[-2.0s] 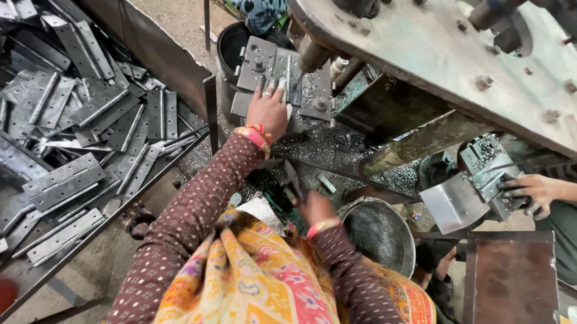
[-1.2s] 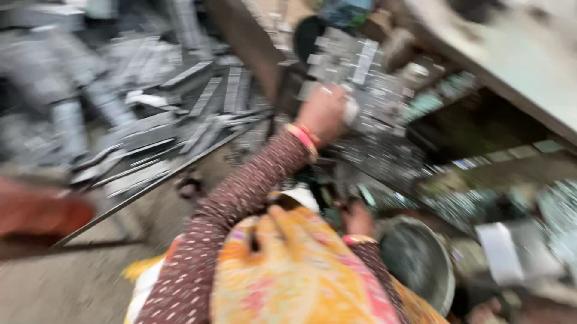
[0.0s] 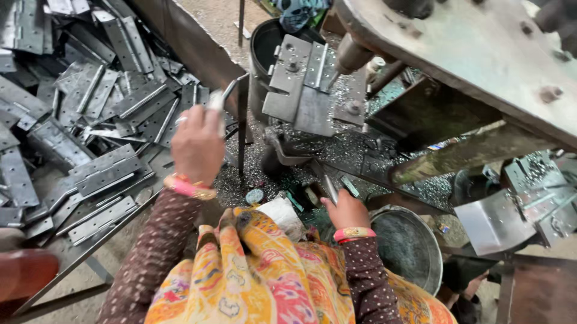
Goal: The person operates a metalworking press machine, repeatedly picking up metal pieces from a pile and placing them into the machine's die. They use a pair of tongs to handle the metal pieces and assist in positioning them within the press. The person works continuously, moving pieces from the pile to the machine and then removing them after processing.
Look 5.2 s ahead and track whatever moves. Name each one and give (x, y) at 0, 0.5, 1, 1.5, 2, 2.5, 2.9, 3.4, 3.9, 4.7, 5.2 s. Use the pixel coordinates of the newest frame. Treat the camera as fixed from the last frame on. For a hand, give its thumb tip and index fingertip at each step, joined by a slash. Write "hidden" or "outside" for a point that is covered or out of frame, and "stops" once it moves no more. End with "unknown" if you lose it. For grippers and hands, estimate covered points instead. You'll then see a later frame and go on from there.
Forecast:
metal lever handle: (325, 183) (320, 180) (315, 188) (314, 186) (313, 187) (318, 174) (317, 173) (316, 181) (327, 174) (322, 172) (313, 183)
steel hinge: (321, 67) (321, 67) (326, 56) hidden hidden hidden hidden hidden hidden hidden hidden
steel hinge: (225, 95) (310, 119) (317, 99) (310, 90) (312, 88) (314, 76) (314, 72) (316, 67) (318, 127) (309, 110) (311, 96)
left hand: (220, 122)/(216, 109) (316, 147)/(297, 122) (303, 130)/(300, 118) (304, 114)/(299, 109) (301, 123)/(299, 113) (303, 110)/(300, 109) (300, 113)/(297, 112) (306, 97)/(302, 97) (307, 139)/(310, 126) (303, 135)/(298, 120) (307, 127)/(299, 123)
right hand: (323, 198)/(339, 201) (317, 198)/(333, 196) (314, 209)/(326, 208) (313, 205)/(327, 207) (309, 203)/(323, 204) (317, 195)/(332, 195) (315, 196)/(330, 193) (312, 201)/(330, 202) (337, 177)/(352, 174) (326, 179)/(342, 175) (311, 201)/(324, 197)

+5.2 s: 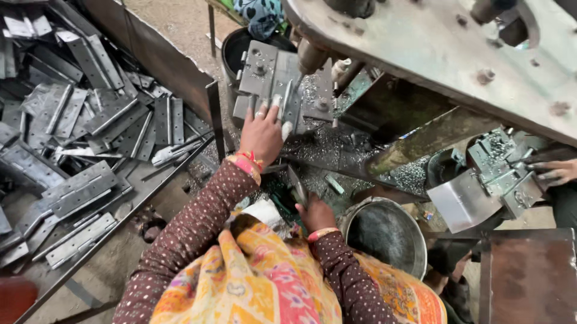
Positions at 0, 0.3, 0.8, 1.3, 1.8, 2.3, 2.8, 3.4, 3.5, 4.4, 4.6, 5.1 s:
metal lever handle: (298, 186) (302, 178) (304, 179) (303, 175) (304, 178) (310, 180) (312, 183) (314, 177) (315, 178) (318, 176) (321, 177) (326, 182)
steel hinge: (287, 102) (285, 95) (289, 91) (290, 85) (291, 80) (292, 70) (280, 79) stops
steel hinge: (169, 121) (169, 121) (169, 121) (169, 121) (169, 121) (169, 121) (169, 121) (169, 121) (163, 116) (158, 104) (175, 112) (272, 115)
left hand: (285, 132)/(277, 128) (281, 122)/(278, 115) (281, 119)/(279, 118) (280, 118)/(279, 117) (281, 122)/(280, 119) (290, 102)/(286, 102) (292, 108)/(289, 108) (167, 119)/(157, 110) (167, 120)/(161, 112) (179, 110)/(160, 99) (188, 93)/(176, 93) (284, 111)/(272, 98)
right hand: (297, 204)/(310, 199) (308, 200)/(320, 195) (305, 200)/(320, 195) (303, 197)/(319, 192) (307, 200)/(320, 197) (307, 201)/(324, 197) (309, 203)/(324, 207) (314, 197)/(331, 198) (315, 198)/(331, 199) (318, 197)/(337, 200) (321, 198)/(339, 202) (323, 197)/(342, 202)

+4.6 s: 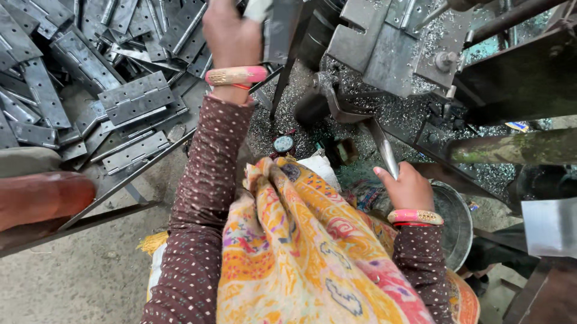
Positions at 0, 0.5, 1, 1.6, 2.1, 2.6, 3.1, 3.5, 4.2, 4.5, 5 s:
metal lever handle: (383, 147) (388, 153) (388, 151) (393, 149) (370, 157) (364, 154) (372, 149) (385, 144) (396, 153) (390, 152) (386, 147)
steel hinge: (278, 27) (389, 62) (425, 27) (397, 72) (405, 46) (400, 33) (406, 35) (406, 33) (403, 65) (410, 45) (384, 54)
left hand: outside (380, 55)/(369, 33) (377, 88)/(394, 67) (392, 107)/(373, 90) (389, 77)/(380, 64) (391, 58)/(380, 42) (395, 49)/(390, 32) (382, 50)/(379, 50) (383, 108)/(386, 88) (404, 92)/(414, 79) (382, 80)/(348, 45)
right hand: (378, 170)/(395, 179) (381, 170)/(398, 179) (380, 170)/(399, 178) (384, 163)/(407, 169) (362, 175)/(377, 181) (360, 171)/(378, 176) (367, 170)/(385, 175) (377, 165)/(398, 171) (387, 159)/(403, 167) (384, 164)/(404, 171) (380, 163)/(399, 166)

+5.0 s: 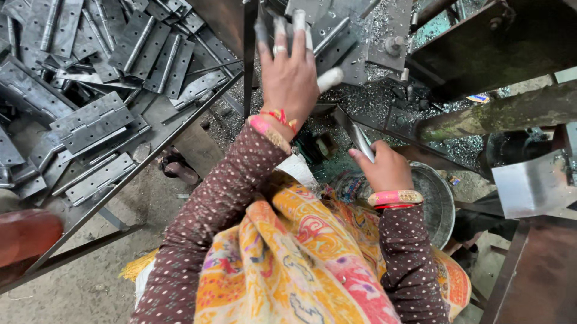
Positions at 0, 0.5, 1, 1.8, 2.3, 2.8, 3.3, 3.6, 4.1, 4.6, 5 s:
metal lever handle: (356, 135) (363, 140) (347, 144) (352, 138) (360, 137) (361, 135) (349, 147) (357, 141) (356, 142) (354, 137) (353, 138)
steel hinge: (330, 43) (351, 63) (354, 30) (353, 33) (358, 30) (360, 22) (355, 5) stops
steel hinge: (169, 65) (169, 65) (169, 65) (169, 65) (169, 65) (169, 65) (169, 65) (181, 51) (182, 56) (338, 31) (345, 45)
left hand: (337, 69)/(299, 38) (357, 98)/(343, 76) (354, 67)/(340, 55) (340, 63)/(339, 50) (348, 48)/(344, 39) (343, 48)/(342, 43) (313, 62)/(315, 48) (188, 57)/(174, 44) (185, 69)/(179, 63) (341, 71)/(323, 50) (341, 76)/(333, 58)
right hand: (352, 152)/(372, 153) (354, 154)/(375, 158) (341, 167)/(357, 166) (348, 162)/(366, 164) (353, 159)/(375, 161) (355, 160)/(376, 160) (344, 167)/(357, 165) (353, 165)/(371, 169) (351, 163)/(369, 168) stops

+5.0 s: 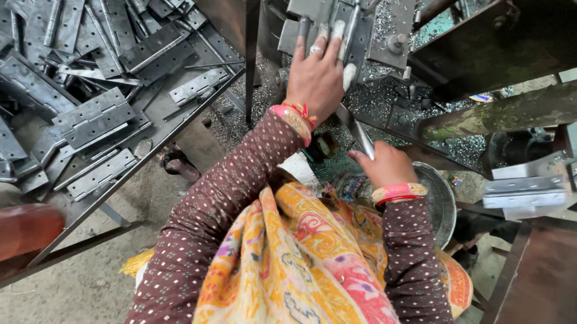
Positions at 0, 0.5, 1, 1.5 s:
steel hinge: (350, 38) (357, 27) (359, 23) (366, 14)
left hand: (345, 70)/(337, 51) (345, 61)/(339, 50) (350, 56)/(344, 39) (350, 47)/(346, 38)
right hand: (353, 156)/(377, 160) (358, 157)/(381, 160) (351, 162)/(370, 166) (349, 160)/(365, 164)

